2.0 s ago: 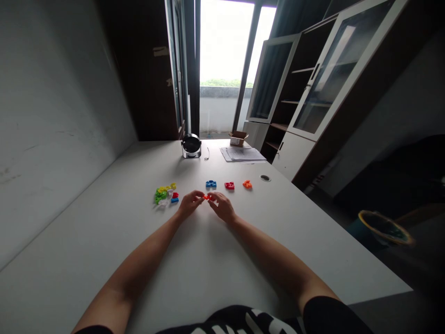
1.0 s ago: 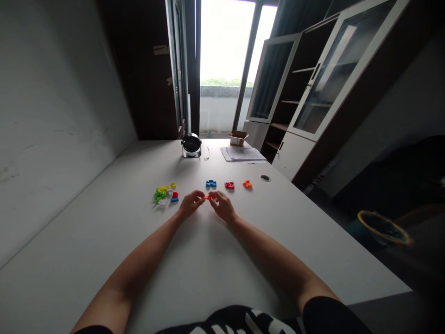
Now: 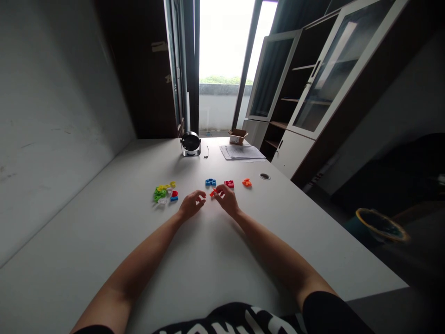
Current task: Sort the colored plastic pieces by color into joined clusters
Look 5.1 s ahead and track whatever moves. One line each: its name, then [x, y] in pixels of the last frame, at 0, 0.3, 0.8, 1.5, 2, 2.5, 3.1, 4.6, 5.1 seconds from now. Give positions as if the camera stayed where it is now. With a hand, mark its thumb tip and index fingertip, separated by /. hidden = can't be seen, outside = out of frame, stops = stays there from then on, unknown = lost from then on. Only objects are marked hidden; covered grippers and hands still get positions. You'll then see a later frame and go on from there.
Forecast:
orange plastic piece: [213, 194] [246, 178] [251, 180] stops
red plastic piece: [175, 193] [175, 193] [175, 193] [175, 193] [175, 193] hidden hidden [191, 195] [193, 195]
left hand: [204, 201]/[206, 197] [202, 200]/[205, 198] [202, 201]/[205, 199] [203, 200]/[205, 199] [203, 201]/[205, 200] [193, 194]/[195, 195] [188, 196]/[193, 193] [194, 196]/[194, 192] [194, 197]/[197, 193]
right hand: [216, 192]/[217, 191] [248, 178]/[249, 177] [252, 180]/[254, 180] [252, 180]/[253, 181] [253, 181]/[253, 181] [254, 180]/[253, 179] [230, 182]/[228, 181] [202, 204]/[200, 205] [203, 203]/[201, 204]

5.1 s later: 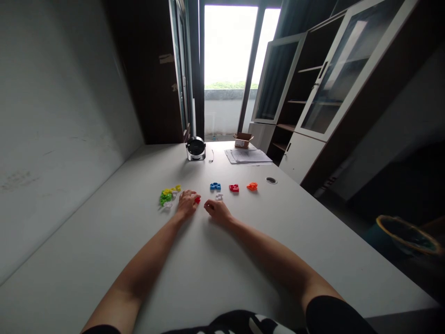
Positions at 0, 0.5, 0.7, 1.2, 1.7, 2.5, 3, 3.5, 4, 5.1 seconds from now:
red plastic piece: [197, 199] [200, 202] [200, 198] [205, 197] stops
right hand: [207, 207]/[205, 209] [206, 206]/[207, 210] [207, 205]/[207, 209] [208, 200]/[208, 199] stops

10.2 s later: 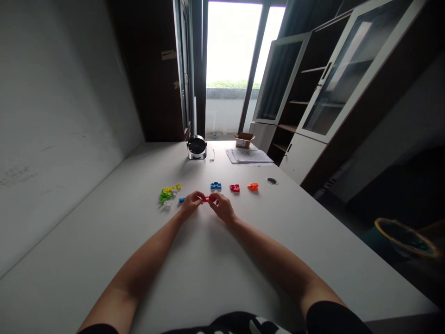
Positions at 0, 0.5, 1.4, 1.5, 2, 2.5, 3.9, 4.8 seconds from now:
red plastic piece: [206, 199] [208, 198] [238, 187] [238, 187] [237, 187] hidden [237, 188] [237, 188]
yellow plastic piece: hidden hidden hidden hidden hidden hidden [185, 192] [198, 198]
left hand: [203, 202]/[205, 199] [203, 200]/[205, 197] [204, 201]/[206, 197] [204, 201]/[207, 197] [203, 200]/[206, 198] [188, 196]/[188, 191] [183, 195]/[184, 189] [198, 200]/[200, 199]
right hand: [210, 201]/[210, 200] [211, 201]/[211, 200] [240, 187]/[242, 186] [240, 188]/[241, 186] [241, 187]/[240, 186] [236, 188]/[234, 187] [221, 194]/[219, 194] [215, 214]/[212, 215]

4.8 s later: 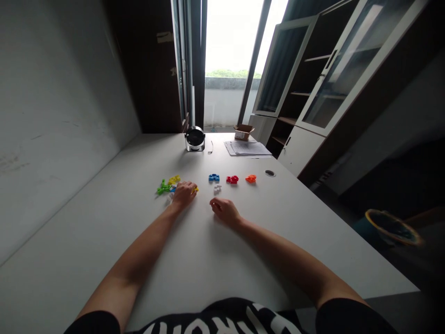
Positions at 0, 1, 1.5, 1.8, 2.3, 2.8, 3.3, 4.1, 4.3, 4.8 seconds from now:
yellow plastic piece: [196, 189] [219, 191] [234, 189] stops
green plastic piece: hidden hidden hidden hidden [168, 187] [168, 190] [169, 188] [200, 187] [208, 192] [213, 193]
green plastic piece: hidden hidden hidden hidden [164, 186] [164, 189] [165, 188] [196, 186] [203, 192] [208, 195]
left hand: [197, 191]/[198, 190] [205, 194]/[209, 187] [165, 182]/[166, 180] unknown
right hand: [213, 205]/[211, 206] [223, 194]/[223, 192] [236, 190]/[237, 189] [237, 190]/[238, 189] [236, 189]/[237, 189] [237, 189]/[237, 189] [236, 189]/[236, 189] [227, 190]/[225, 192] [216, 195]/[216, 195] [215, 195]/[216, 192]

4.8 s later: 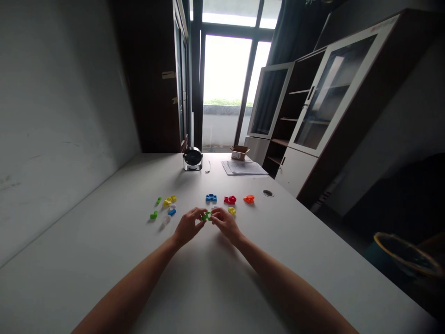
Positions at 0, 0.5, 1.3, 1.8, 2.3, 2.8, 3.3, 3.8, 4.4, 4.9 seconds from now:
green plastic piece: [208, 215] [253, 211] [255, 211] stops
green plastic piece: [203, 217] [198, 220] [198, 220] [199, 220] [207, 223] stops
left hand: [205, 220]/[208, 213] [198, 222]/[201, 216] [194, 225]/[200, 216] [197, 224]/[200, 220] [203, 228]/[208, 220] [208, 226]/[210, 222] [208, 226]/[210, 224] [207, 225]/[207, 218] stops
right hand: [210, 217]/[211, 214] [254, 208]/[255, 209] [254, 211]/[254, 208] [219, 219]/[218, 222] [212, 225]/[211, 223] stops

